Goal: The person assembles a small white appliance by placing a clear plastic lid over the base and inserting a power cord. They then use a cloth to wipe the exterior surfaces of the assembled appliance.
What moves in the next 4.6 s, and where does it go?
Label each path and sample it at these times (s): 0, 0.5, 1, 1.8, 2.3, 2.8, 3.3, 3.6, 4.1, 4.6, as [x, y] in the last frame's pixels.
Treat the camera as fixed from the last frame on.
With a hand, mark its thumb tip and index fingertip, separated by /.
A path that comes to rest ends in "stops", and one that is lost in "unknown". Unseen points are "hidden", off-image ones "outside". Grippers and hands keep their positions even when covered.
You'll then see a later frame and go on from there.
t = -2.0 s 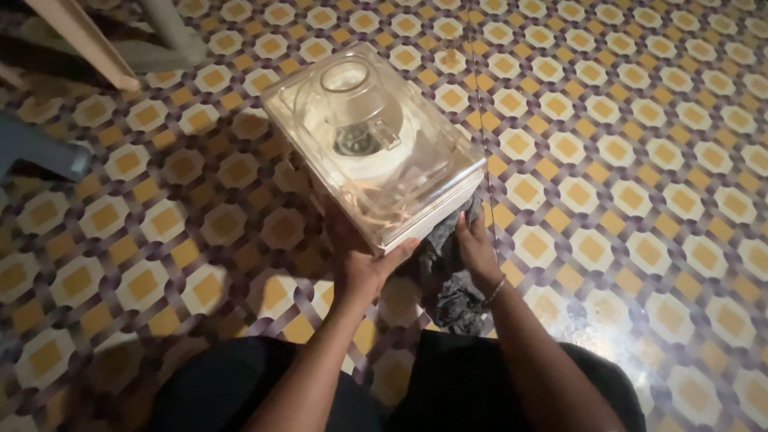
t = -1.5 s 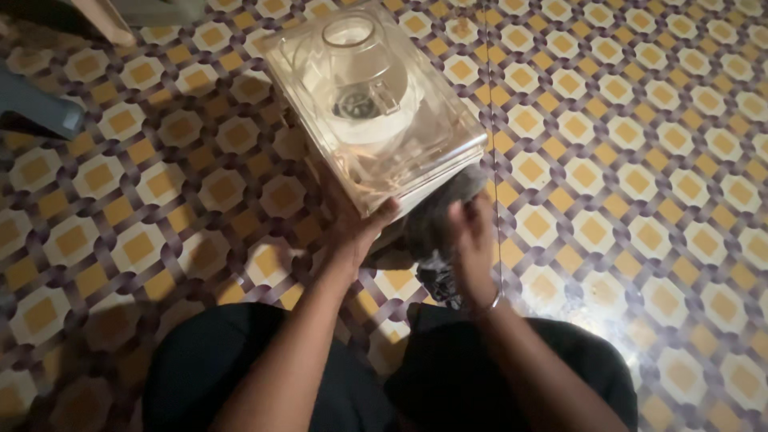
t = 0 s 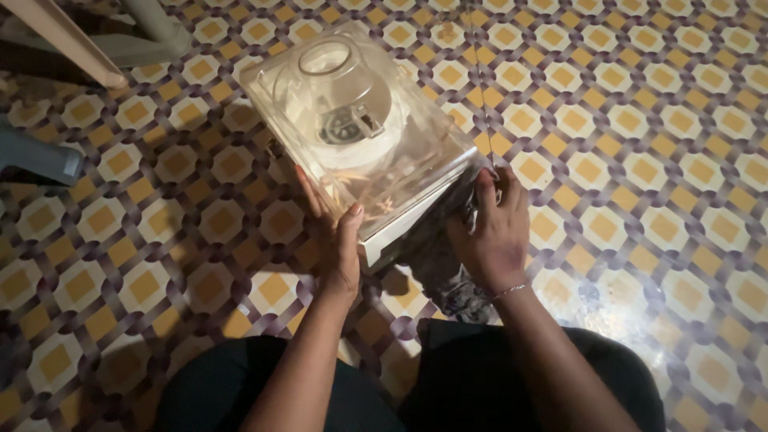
gray cloth rag: [439, 250] [436, 261] [445, 227] [438, 241] [432, 259] [432, 235] [428, 259] [430, 243] [432, 266] [433, 234]
left hand: [356, 206]/[316, 177] [353, 209]/[305, 174] [358, 209]/[307, 170] [350, 204]/[308, 180] [352, 207]/[310, 187] [357, 198]/[345, 193] [357, 209]/[312, 189] [355, 209]/[354, 206] [357, 212]/[369, 209] [363, 209]/[358, 200]
right hand: [452, 218]/[477, 171] [361, 299]/[399, 245] [406, 244]/[450, 201] [441, 240]/[461, 196] [417, 250]/[439, 211] [425, 251]/[459, 196] [410, 254]/[443, 224] [428, 249]/[453, 205] [370, 309]/[371, 269] [422, 237]/[445, 193]

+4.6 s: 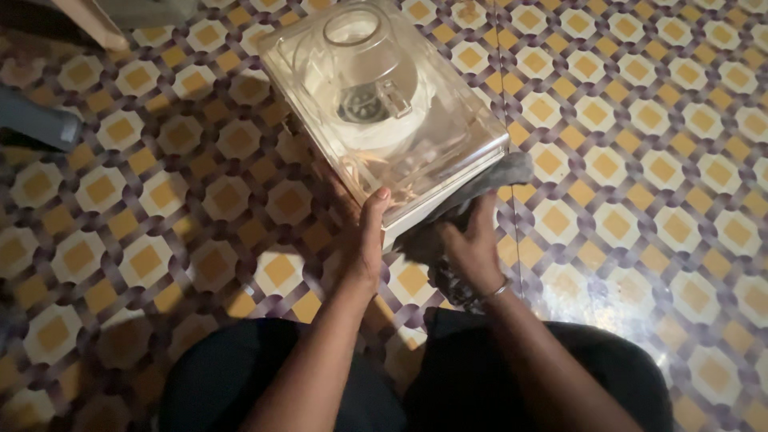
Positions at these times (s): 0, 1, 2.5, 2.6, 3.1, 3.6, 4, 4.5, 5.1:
gray cloth rag: [450, 222] [428, 231] [410, 247] [408, 250] [444, 271] [457, 269] [448, 267] [466, 268] [461, 269]
left hand: [380, 194]/[372, 184] [379, 190]/[316, 159] [380, 194]/[321, 162] [381, 194]/[321, 163] [374, 192]/[320, 165] [387, 188]/[324, 158] [378, 192]/[329, 161] [389, 191]/[332, 159] [381, 190]/[351, 168]
right hand: [439, 225]/[465, 180] [413, 249]/[432, 211] [400, 244]/[410, 235] [398, 249]/[406, 246] [388, 264]/[390, 260] [388, 249]/[402, 250] [384, 270]/[395, 267] [399, 244]/[408, 243] [395, 242]/[402, 242]

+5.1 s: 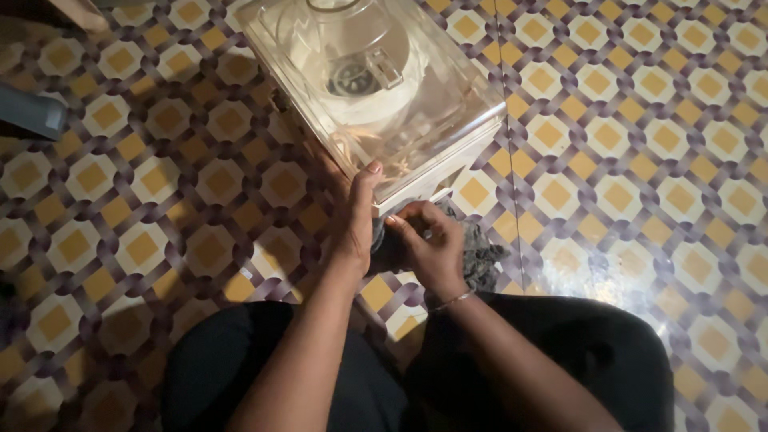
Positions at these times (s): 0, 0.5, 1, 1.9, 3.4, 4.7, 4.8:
gray cloth rag: [458, 248] [451, 246] [455, 243] [430, 230] [429, 237] [434, 230] [436, 228]
left hand: [373, 168]/[342, 146] [376, 171]/[338, 148] [379, 172]/[350, 153] [377, 171]/[374, 168] [411, 192]/[347, 162] [412, 194]/[324, 156] [416, 194]/[323, 154]
right hand: [390, 222]/[397, 222] [385, 247]/[396, 243] [404, 228]/[415, 213] [454, 199]/[470, 183] [426, 208]/[437, 198] [436, 203]/[470, 164] [437, 203]/[468, 168]

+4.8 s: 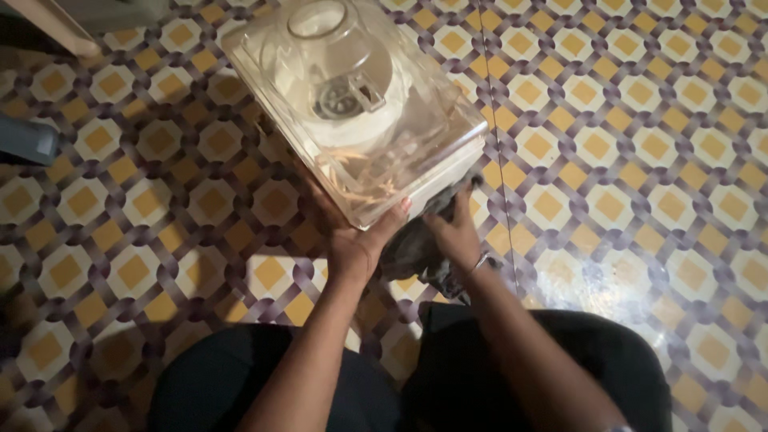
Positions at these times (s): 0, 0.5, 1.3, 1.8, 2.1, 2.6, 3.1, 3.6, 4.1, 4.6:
gray cloth rag: [425, 240] [433, 234] [448, 245] [446, 245] [450, 240] [427, 248] [431, 244] [420, 264] [419, 258] [395, 291]
left hand: [401, 208]/[309, 173] [402, 209]/[368, 193] [401, 206]/[312, 168] [399, 205]/[311, 171] [399, 209]/[342, 180] [401, 214]/[316, 173] [402, 210]/[332, 176] [404, 210]/[312, 168] [407, 212]/[377, 183] [401, 211]/[347, 179]
right hand: [425, 215]/[454, 180] [407, 233]/[448, 189] [387, 242]/[437, 184] [375, 258]/[429, 199] [378, 231]/[446, 177] [414, 249]/[452, 206] [405, 240]/[453, 190] [401, 266]/[432, 220] [414, 241]/[451, 202] [373, 291]/[393, 247]

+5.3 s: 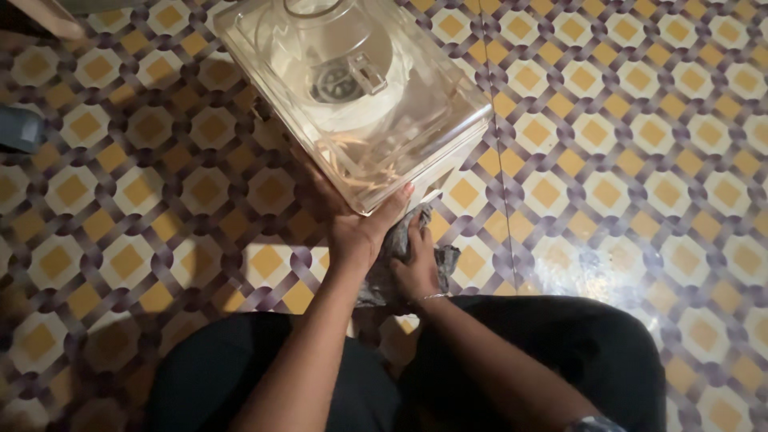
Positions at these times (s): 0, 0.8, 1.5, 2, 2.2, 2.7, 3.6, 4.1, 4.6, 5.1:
gray cloth rag: [398, 258] [402, 261] [402, 264] [398, 265] [398, 267] [408, 248] [400, 260] [399, 263] [384, 296] [385, 287]
left hand: [402, 197]/[368, 166] [408, 191]/[316, 148] [406, 197]/[330, 150] [406, 195]/[319, 150] [406, 194]/[319, 149] [413, 195]/[327, 151] [408, 196]/[321, 152] [405, 197]/[320, 150] [408, 191]/[304, 152] [399, 193]/[329, 153]
right hand: [395, 258]/[420, 211] [402, 253]/[424, 206] [412, 245]/[421, 202] [395, 255]/[427, 204] [388, 256]/[415, 207] [383, 258]/[423, 208] [388, 264]/[419, 214] [410, 251]/[408, 211] [391, 282]/[392, 227] [392, 275]/[395, 219]

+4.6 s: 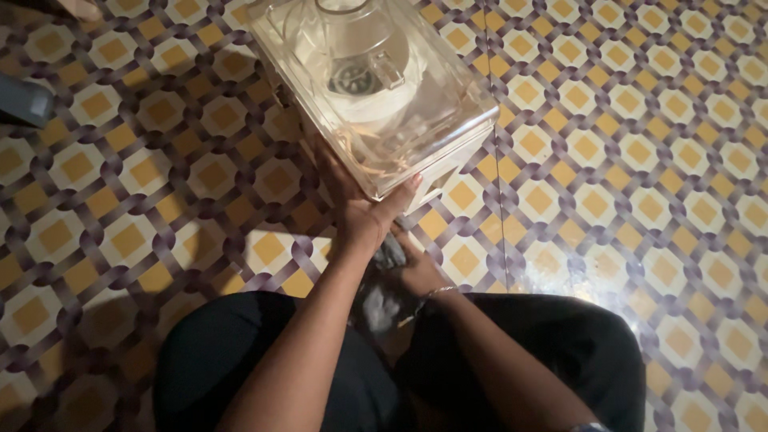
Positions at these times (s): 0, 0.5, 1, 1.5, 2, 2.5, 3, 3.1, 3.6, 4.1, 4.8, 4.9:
gray cloth rag: [382, 286] [383, 277] [388, 295] [387, 286] [396, 287] [390, 284] [384, 289] [383, 292] [388, 300] [379, 309] [386, 290] [387, 291]
left hand: [413, 181]/[316, 137] [405, 182]/[337, 142] [418, 183]/[318, 141] [414, 186]/[326, 144] [411, 194]/[396, 173] [414, 195]/[344, 151] [411, 192]/[320, 148] [415, 192]/[319, 148] [410, 190]/[312, 148] [406, 193]/[320, 149] [410, 194]/[314, 149] [409, 194]/[314, 151]
right hand: [389, 272]/[393, 219] [391, 265]/[396, 212] [362, 289]/[375, 240] [393, 270]/[391, 265] [398, 263]/[392, 259] [391, 263]/[386, 217] [374, 270]/[374, 226] [375, 268]/[377, 225] [380, 286]/[390, 246] [386, 295]/[386, 245] [386, 274]/[404, 216] [385, 278]/[405, 220]

